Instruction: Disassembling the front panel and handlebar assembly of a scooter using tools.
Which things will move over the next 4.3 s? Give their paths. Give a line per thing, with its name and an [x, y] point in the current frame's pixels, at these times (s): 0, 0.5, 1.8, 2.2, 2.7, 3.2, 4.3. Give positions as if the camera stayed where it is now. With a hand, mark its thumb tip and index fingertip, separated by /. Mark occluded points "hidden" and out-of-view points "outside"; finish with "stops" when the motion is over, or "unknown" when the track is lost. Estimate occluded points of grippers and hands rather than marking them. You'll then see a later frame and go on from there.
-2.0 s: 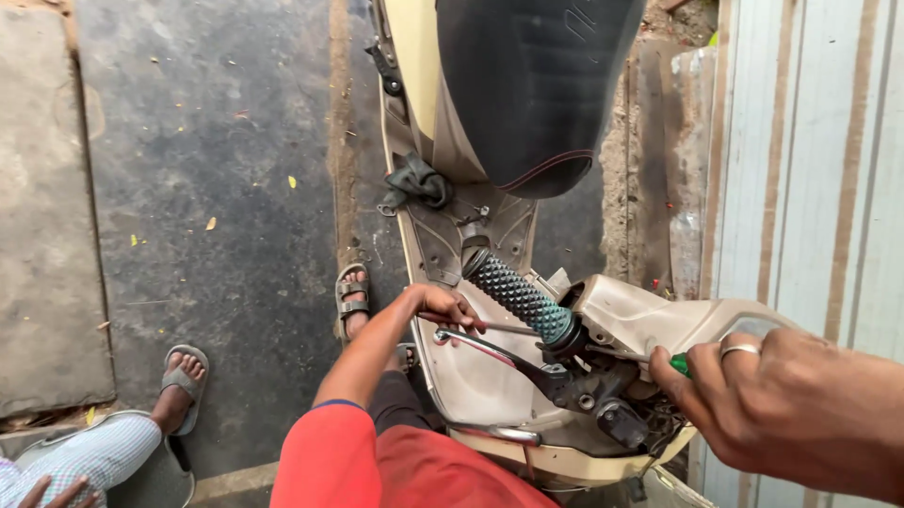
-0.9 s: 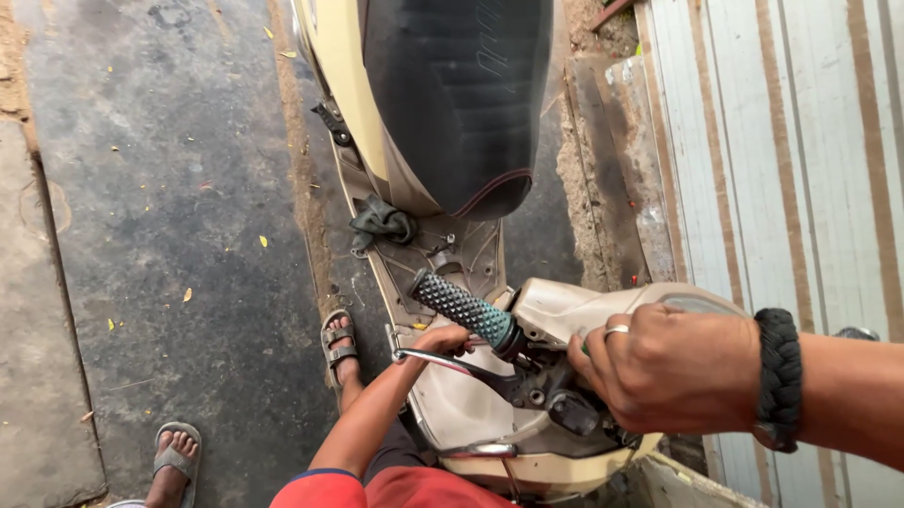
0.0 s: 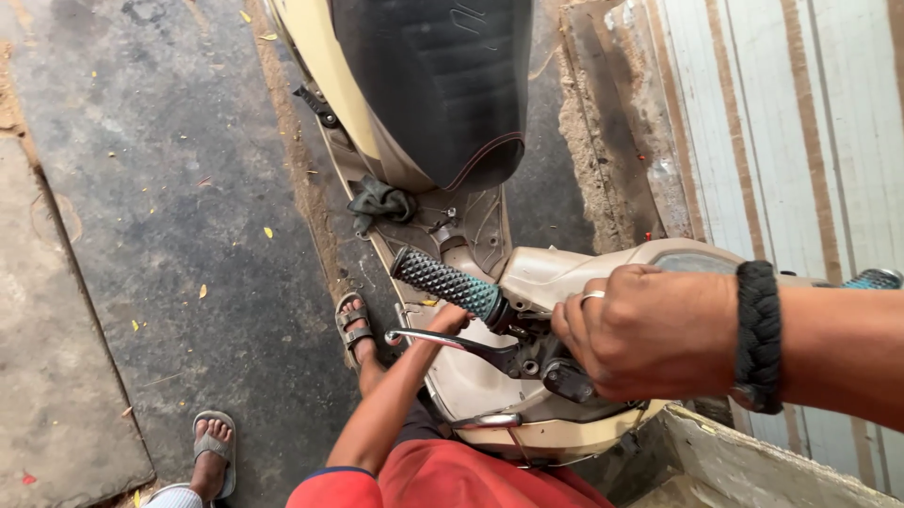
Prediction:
green-handled screwdriver: hidden hidden [576, 321] [581, 315] [585, 312] [601, 337] [594, 327]
red T-handle socket wrench: hidden hidden hidden hidden [433, 302] [484, 302] [483, 276]
left hand: [480, 304]/[471, 317] [467, 286]/[481, 284] [431, 276]/[455, 274] [429, 281]/[441, 272] [424, 287]/[429, 294] [480, 292]/[472, 312] [484, 279]/[498, 282]
right hand: [603, 325]/[587, 282] [609, 325]/[565, 285] [624, 332]/[577, 306] [628, 330]/[574, 308] [638, 329]/[587, 294] [648, 354]/[596, 328] [640, 361]/[597, 327]

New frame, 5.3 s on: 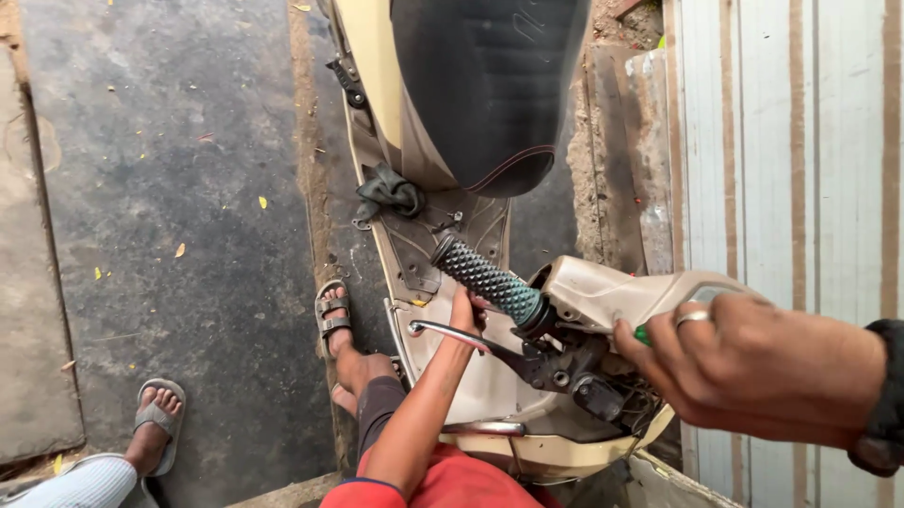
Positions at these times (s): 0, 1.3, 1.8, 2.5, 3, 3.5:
green-handled screwdriver: [637, 333] [671, 335] [639, 450] outside outside outside
red T-handle socket wrench: [480, 306] [476, 304] [514, 372] outside outside outside
scooter handlebar assembly with speedometer: [678, 303] [678, 303] [678, 303] [678, 303] [695, 330] [714, 339]
left hand: [469, 282]/[477, 297] [440, 282]/[463, 279] [312, 334]/[343, 356] [528, 391]/[522, 351] [531, 337]/[547, 288] [518, 360]/[545, 323]
right hand: [679, 358]/[630, 326] [700, 361]/[660, 324] outside/[663, 449] outside outside outside

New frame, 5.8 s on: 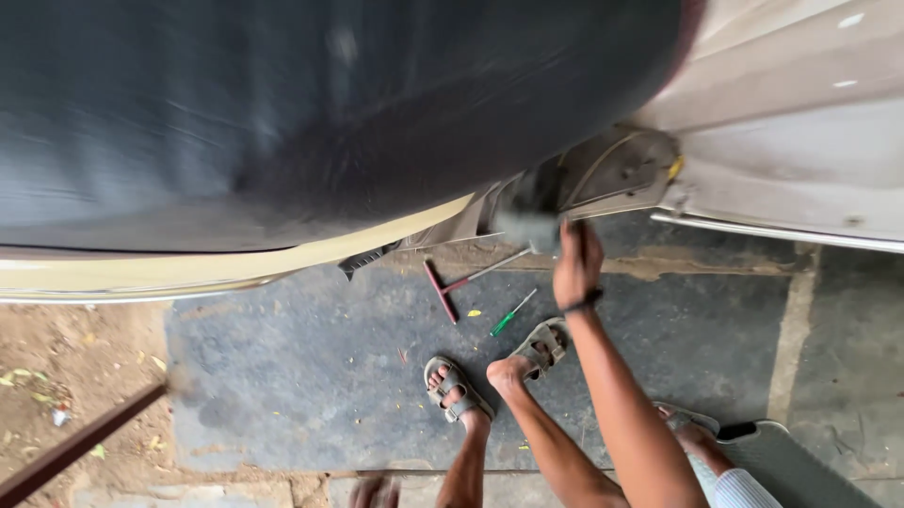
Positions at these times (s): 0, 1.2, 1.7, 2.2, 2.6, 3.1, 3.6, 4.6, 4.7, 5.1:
dark grey-green rag: [531, 212] [452, 497] outside hidden hidden hidden hidden hidden hidden outside
left hand: [391, 500]/[382, 477] [457, 485]/[424, 456] outside unknown

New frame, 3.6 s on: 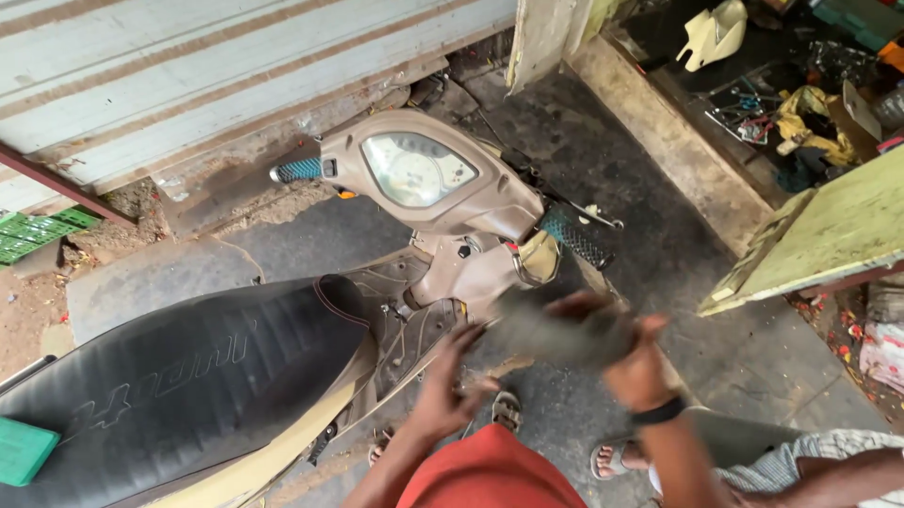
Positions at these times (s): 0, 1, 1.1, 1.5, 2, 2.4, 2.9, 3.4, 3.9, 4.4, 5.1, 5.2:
dark grey-green rag: [562, 332] [459, 434] [452, 437] [432, 456] [422, 454] [427, 456] [425, 455] [423, 459] [424, 458] [427, 454] [434, 437] [440, 432]
left hand: [496, 381]/[479, 327] [469, 409]/[459, 396] [457, 415]/[452, 398] [424, 437]/[421, 431] [405, 429]/[408, 422] [409, 432]/[410, 423] [407, 431]/[414, 423] [405, 433]/[407, 427] [406, 434]/[417, 429] [408, 428]/[410, 424] [419, 412]/[426, 414] [426, 403]/[437, 405]
right hand: [653, 320]/[590, 296] [597, 356]/[582, 347] [590, 255]/[607, 222] [558, 246]/[572, 251] [562, 249]/[577, 240] [564, 232]/[567, 244] [553, 243]/[568, 239] [564, 237]/[567, 244] [560, 247]/[570, 234] [557, 250]/[577, 227] [556, 249]/[564, 254] [555, 251]/[564, 253]

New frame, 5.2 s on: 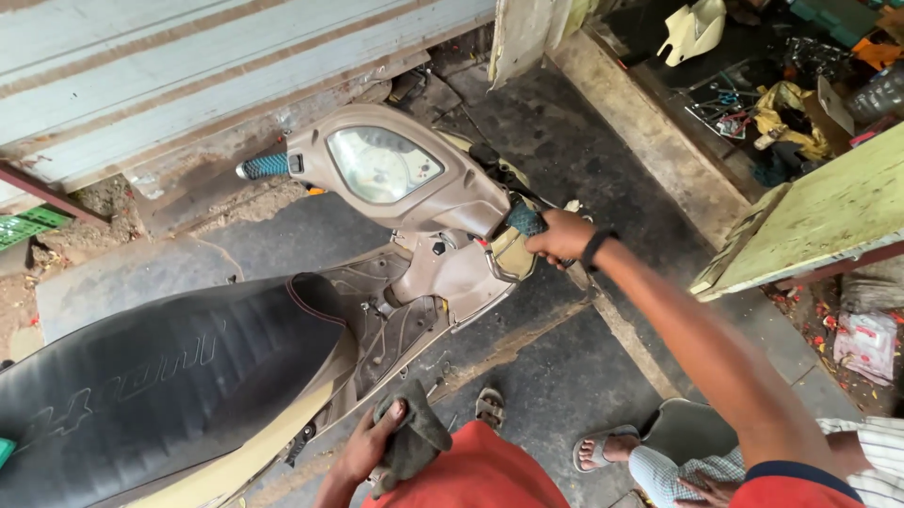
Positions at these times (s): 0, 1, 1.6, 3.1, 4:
dark grey-green rag: [412, 432] [435, 403] [418, 422] [186, 325] [197, 325]
scooter handlebar assembly with speedometer: [395, 172] [387, 171] [392, 166] [366, 179] [366, 179]
left hand: [397, 403]/[410, 404] [418, 382]/[425, 378] [403, 393]/[414, 391] [230, 312]/[213, 301] [233, 315]/[223, 307]
right hand: [525, 247]/[534, 249] [519, 232]/[530, 213] [518, 235]/[534, 238] [379, 318]/[380, 305] [380, 311]/[381, 308]

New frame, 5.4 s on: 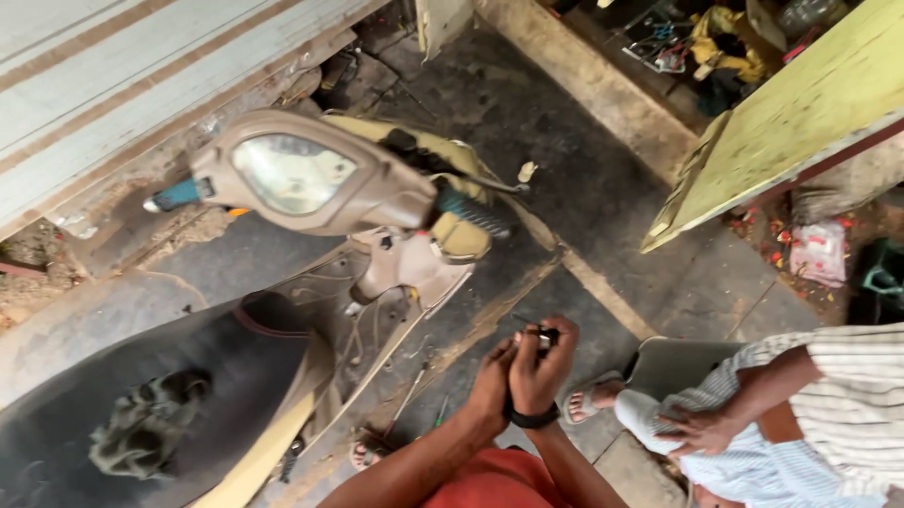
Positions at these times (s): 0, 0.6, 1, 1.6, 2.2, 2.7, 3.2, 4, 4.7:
chrome bar-end cap: [545, 336] [531, 290] [528, 257] [523, 246] [511, 239] stops
thin metal Allen key: hidden [574, 258] [579, 258] [564, 266] [556, 261] [551, 258] [559, 266] [556, 265] [557, 258]
left hand: [516, 341]/[529, 343] [512, 286]/[536, 285] [509, 250]/[532, 254] [524, 253]/[524, 233] [511, 248]/[508, 240] [546, 260]/[553, 245] [540, 258]/[540, 256] [544, 258]/[547, 252] [554, 260]/[558, 263]
right hand: [536, 328]/[544, 323] [600, 266]/[614, 260] [599, 266]/[613, 259] [582, 282]/[597, 279] [575, 279]/[582, 271] [567, 277]/[560, 284] [594, 267]/[583, 277] [580, 296]/[575, 300] [582, 273]/[583, 260]

